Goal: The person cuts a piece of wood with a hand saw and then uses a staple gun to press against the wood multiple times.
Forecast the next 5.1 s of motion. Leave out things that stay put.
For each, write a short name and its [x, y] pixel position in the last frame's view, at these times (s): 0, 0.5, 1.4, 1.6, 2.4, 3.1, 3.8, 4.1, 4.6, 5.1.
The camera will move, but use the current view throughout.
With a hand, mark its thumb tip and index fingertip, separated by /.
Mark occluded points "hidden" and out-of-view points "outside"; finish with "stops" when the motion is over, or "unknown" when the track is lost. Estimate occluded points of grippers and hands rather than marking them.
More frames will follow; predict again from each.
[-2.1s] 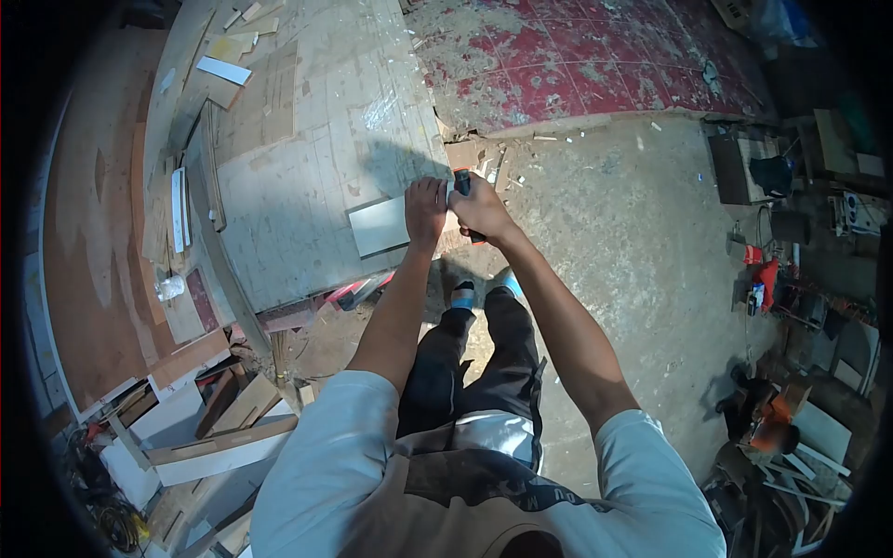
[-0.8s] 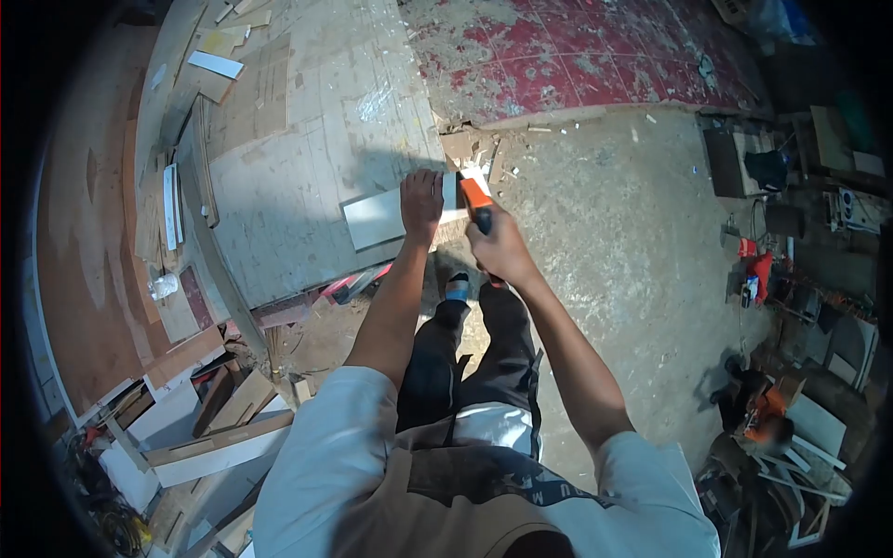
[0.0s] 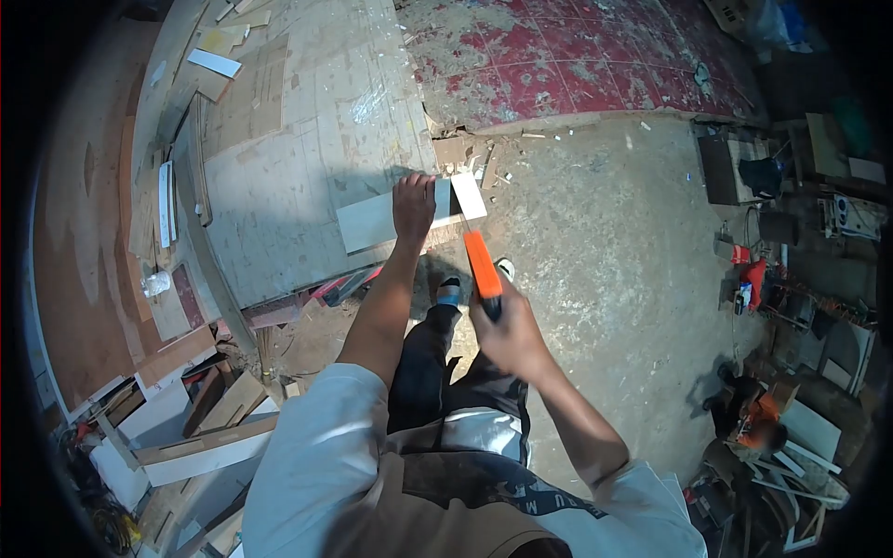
hand saw with orange and black handle: [477, 255] [468, 237] [481, 291] [470, 237] [465, 230] [462, 221] [457, 216] [479, 284] [468, 227] [470, 217]
right hand: [473, 303]/[475, 265] [463, 283]/[464, 269] [472, 343]/[477, 312] [465, 277]/[467, 254] [465, 270]/[466, 257] [459, 259]/[460, 243] [449, 254]/[452, 229] [473, 330]/[474, 308] [460, 265]/[462, 254] [461, 253]/[463, 244]

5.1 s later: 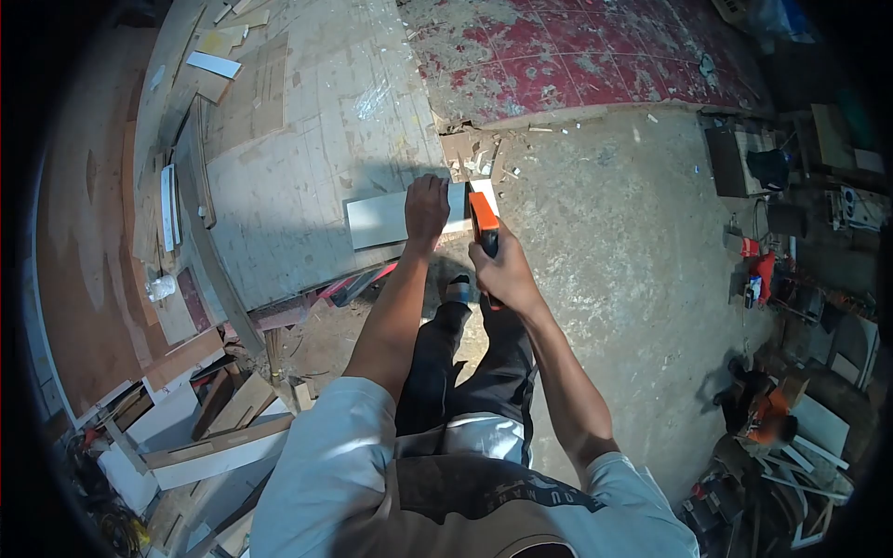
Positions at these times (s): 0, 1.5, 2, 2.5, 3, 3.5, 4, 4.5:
hand saw with orange and black handle: [481, 212] [489, 243] [496, 246] [490, 237] [483, 159] [479, 182] [461, 162] [456, 153]
left hand: [446, 182]/[442, 184] [446, 175]/[443, 178] [439, 175]/[433, 175] [445, 224]/[438, 175] stops
right hand: [472, 250]/[475, 241] [482, 286]/[479, 264] [497, 297]/[496, 285] [483, 282]/[484, 260] [464, 170]/[466, 177] [466, 212]/[471, 202] [448, 176]/[451, 177] [441, 166]/[447, 174]

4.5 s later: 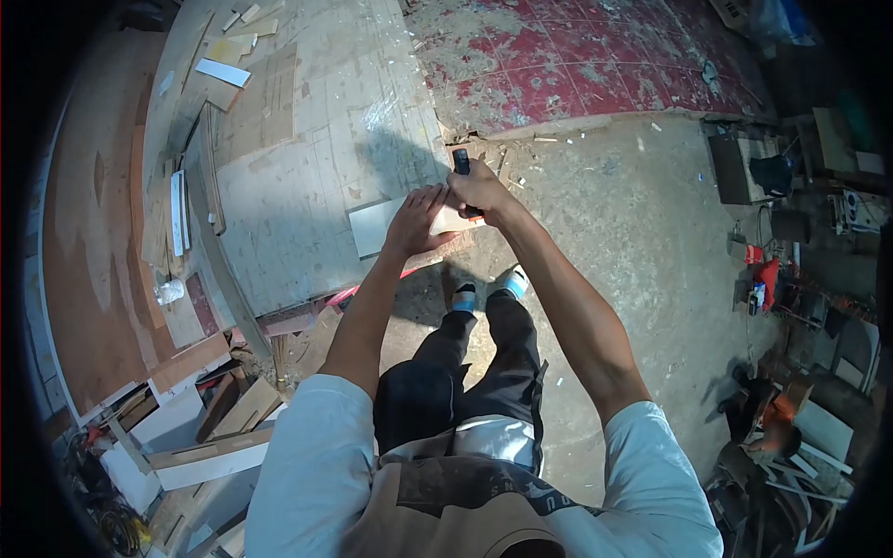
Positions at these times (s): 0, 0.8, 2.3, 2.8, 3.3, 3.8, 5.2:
hand saw with orange and black handle: [462, 166] [463, 174] [540, 265] [506, 286] [516, 310] [488, 230] [497, 262]
right hand: [447, 179]/[453, 186] [448, 185]/[451, 186] [527, 318]/[537, 307] [501, 337]/[510, 332] [505, 380]/[518, 354] [485, 269]/[485, 248] [495, 319]/[501, 278]

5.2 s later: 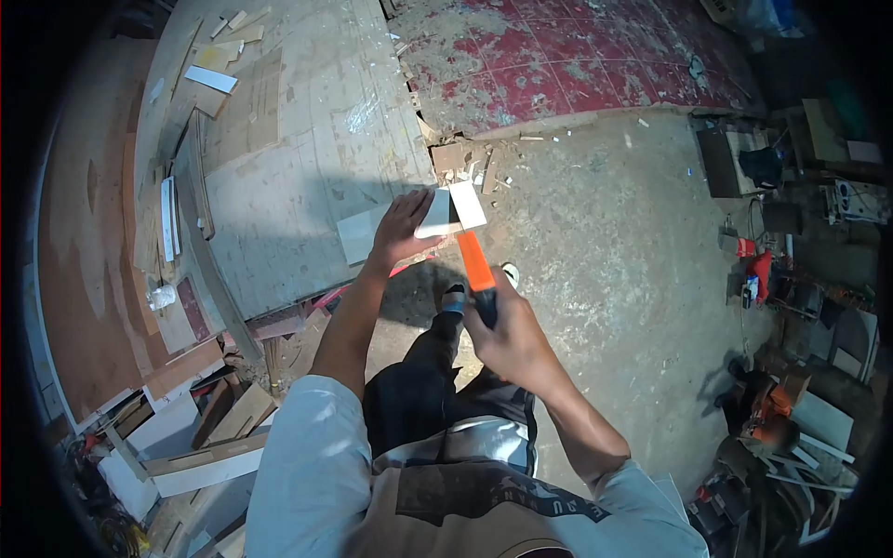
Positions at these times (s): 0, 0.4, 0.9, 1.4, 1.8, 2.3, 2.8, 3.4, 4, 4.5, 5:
hand saw with orange and black handle: [472, 255] [462, 221] [458, 222] [466, 216] [452, 165] [458, 194] [460, 173] [449, 167] [444, 166] [457, 178] [448, 166]
right hand: [471, 313]/[477, 271] [462, 263]/[461, 246] [458, 263]/[456, 244] [460, 247]/[463, 232] [438, 181]/[447, 190] [446, 210]/[451, 208] [452, 200]/[455, 200] [435, 182]/[441, 191] [432, 181]/[436, 193] [444, 192]/[448, 195] [436, 178]/[438, 185]

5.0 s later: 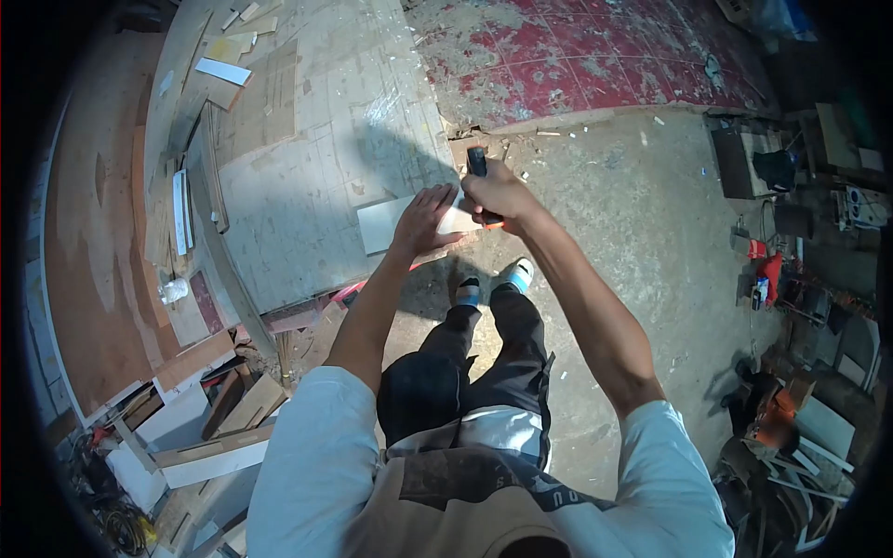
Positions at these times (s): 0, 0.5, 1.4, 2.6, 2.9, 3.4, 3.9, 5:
hand saw with orange and black handle: [476, 166] [477, 164] [484, 259] [511, 282] [505, 286] [509, 260] [489, 221] [504, 258]
left hand: [459, 236]/[453, 189] [458, 234]/[451, 187] [460, 230]/[452, 184] [462, 228]/[454, 184] [455, 211]/[447, 181] [457, 179]/[448, 183] stops
right hand: [463, 178]/[465, 184] [464, 182]/[468, 186] [480, 300]/[484, 295] [505, 330]/[510, 324] [498, 330]/[502, 317] [500, 318]/[509, 287] [486, 262]/[485, 249] [499, 312]/[501, 288]

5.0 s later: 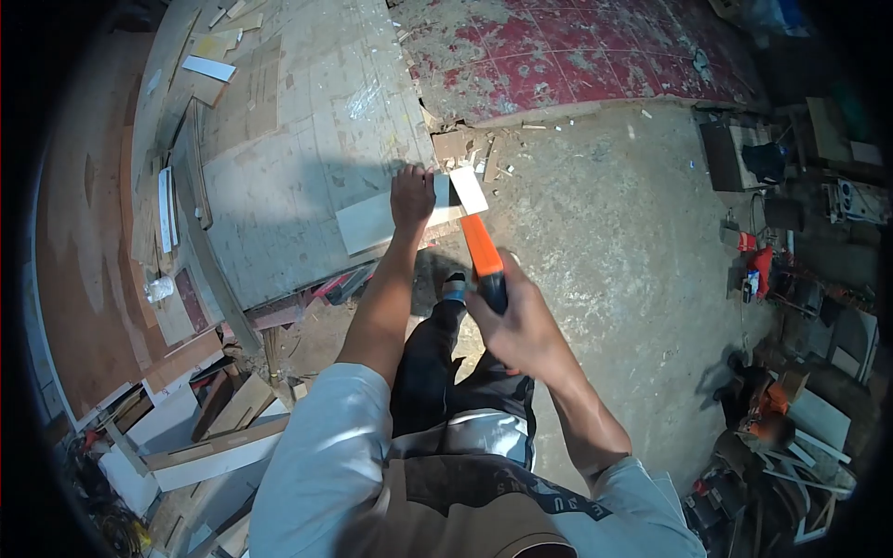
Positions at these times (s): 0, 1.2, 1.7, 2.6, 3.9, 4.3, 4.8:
hand saw with orange and black handle: [479, 241] [461, 220] [469, 236] [472, 175] [470, 217] [471, 212] [482, 219]
left hand: [431, 169]/[423, 173] [434, 174]/[425, 178] [432, 174]/[424, 179] [446, 190]/[436, 192] [449, 194]/[437, 198] [447, 191]/[435, 196] [439, 180]/[427, 187]
right hand: [474, 297]/[477, 273] [455, 261]/[458, 249] [465, 285]/[466, 252] [453, 162]/[455, 175] [456, 233]/[456, 222] [462, 232]/[461, 225] [477, 260]/[473, 244]

